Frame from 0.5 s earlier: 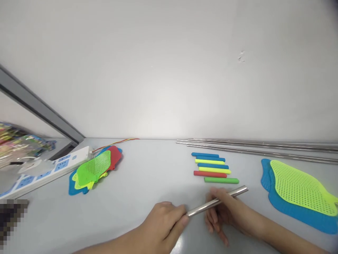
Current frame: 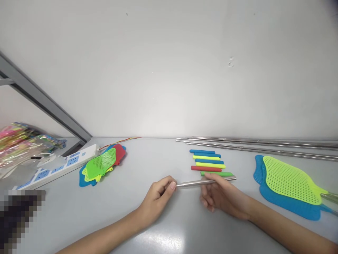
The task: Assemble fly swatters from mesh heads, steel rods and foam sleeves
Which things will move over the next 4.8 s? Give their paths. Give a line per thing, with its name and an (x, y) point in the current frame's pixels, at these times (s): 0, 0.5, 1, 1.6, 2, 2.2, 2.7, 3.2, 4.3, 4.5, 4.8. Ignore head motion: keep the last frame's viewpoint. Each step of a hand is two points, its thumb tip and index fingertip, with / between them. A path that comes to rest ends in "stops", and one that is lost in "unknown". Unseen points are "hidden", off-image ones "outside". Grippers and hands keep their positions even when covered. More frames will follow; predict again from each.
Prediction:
telescopic steel rod: (206, 182) (209, 188) (208, 184) (204, 184) (203, 184) (204, 184) (204, 185) (207, 181) (217, 172) stops
green mesh swatter head: (101, 164) (101, 164) (101, 164) (100, 163) (100, 162) (100, 159) (103, 143) hidden (167, 177) stops
left hand: (175, 184)/(174, 195) (175, 183)/(170, 197) (175, 181)/(169, 193) (118, 156)/(114, 148) (118, 154)/(109, 146) (117, 152)/(106, 141) (102, 138)/(102, 136) unknown
right hand: (207, 172)/(207, 196) (205, 178)/(201, 202) (207, 174)/(202, 199) (208, 173)/(201, 198) (208, 173)/(200, 199) (207, 173)/(200, 198) (207, 173)/(199, 197) (208, 172)/(201, 192) (211, 167)/(203, 163) (212, 166)/(202, 163) (207, 169)/(202, 163)

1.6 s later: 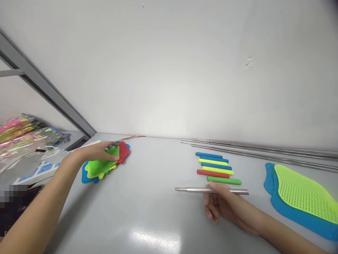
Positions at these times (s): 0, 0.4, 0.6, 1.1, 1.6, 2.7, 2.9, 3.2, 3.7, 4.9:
telescopic steel rod: (212, 190) (212, 191) (212, 190) (212, 191) (215, 187) (226, 178) (226, 180) (226, 180) (226, 180) (229, 178)
green mesh swatter head: (104, 159) (103, 158) (104, 155) (108, 140) hidden (172, 179) (172, 180) (172, 181) (172, 180) (172, 178)
left hand: (122, 154)/(118, 145) (122, 151)/(113, 143) (121, 149)/(110, 137) (108, 134)/(107, 132) unknown
right hand: (217, 178)/(209, 206) (216, 179)/(209, 206) (216, 178)/(208, 205) (215, 179)/(207, 204) (217, 178)/(209, 198) (220, 172)/(211, 167) (221, 171)/(210, 167) (216, 174)/(210, 167) (216, 175)/(210, 169) (220, 175)/(213, 173)

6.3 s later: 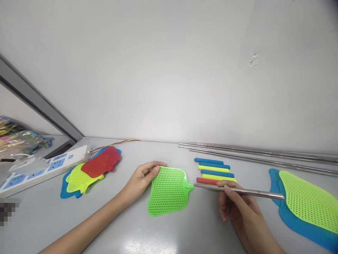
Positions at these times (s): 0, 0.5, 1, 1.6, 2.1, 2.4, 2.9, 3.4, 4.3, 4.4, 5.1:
telescopic steel rod: (238, 190) (238, 192) (237, 190) (238, 188) (238, 189) (238, 189) (237, 188) (238, 189) (230, 213) (230, 215) (231, 210)
green mesh swatter head: (169, 190) (169, 192) (170, 191) (170, 190) (170, 191) (170, 191) (170, 191) (170, 192) (156, 189) (156, 191) (155, 186)
left hand: (161, 168)/(167, 167) (162, 168)/(168, 167) (162, 169)/(169, 168) (163, 169)/(169, 167) (163, 170)/(169, 168) (163, 169)/(169, 167) (163, 169)/(170, 167) (163, 170)/(170, 168) (157, 163)/(162, 160) (157, 163)/(162, 161) (155, 164)/(159, 163)
right hand: (227, 187)/(220, 185) (227, 186)/(220, 186) (227, 186)/(220, 186) (231, 184)/(222, 184) (230, 185)/(222, 185) (228, 185)/(220, 183) (228, 184)/(219, 184) (232, 185)/(222, 184) (222, 212)/(208, 208) (222, 213)/(207, 211) (222, 204)/(208, 197)

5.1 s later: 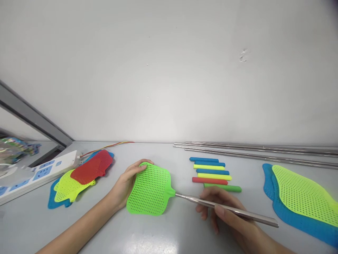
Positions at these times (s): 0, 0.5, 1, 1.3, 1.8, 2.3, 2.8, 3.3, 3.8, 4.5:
telescopic steel rod: (226, 209) (227, 201) (225, 206) (224, 207) (223, 205) (224, 205) (227, 203) (227, 201) (228, 201) (230, 209)
green mesh swatter head: (149, 189) (150, 188) (150, 188) (150, 190) (150, 188) (150, 188) (152, 192) (153, 193) (154, 194) (154, 196)
left hand: (148, 166)/(153, 165) (149, 167)/(153, 164) (149, 166)/(153, 165) (150, 167)/(153, 166) (148, 166)/(152, 171) (151, 173)/(153, 174) (151, 178)/(160, 181) (154, 178)/(163, 182) (154, 179)/(164, 183) (155, 180)/(164, 186)
right hand: (216, 204)/(203, 198) (220, 196)/(209, 194) (215, 201)/(204, 199) (215, 201)/(204, 200) (213, 201)/(202, 197) (213, 200)/(203, 195) (216, 198)/(204, 195) (217, 195)/(205, 193) (217, 195)/(206, 194) (215, 202)/(203, 202)

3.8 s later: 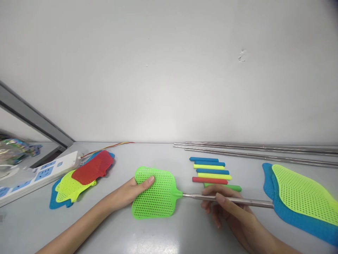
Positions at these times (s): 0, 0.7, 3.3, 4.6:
telescopic steel rod: (228, 200) (231, 208) (233, 202) (233, 202)
green mesh swatter head: (155, 193) (154, 196) (163, 195) (162, 196)
left hand: (155, 179)/(164, 183) (156, 180)/(165, 186) outside outside
right hand: (217, 194)/(206, 193) (215, 201)/(203, 201) (218, 191)/(205, 192) (217, 192)/(205, 193)

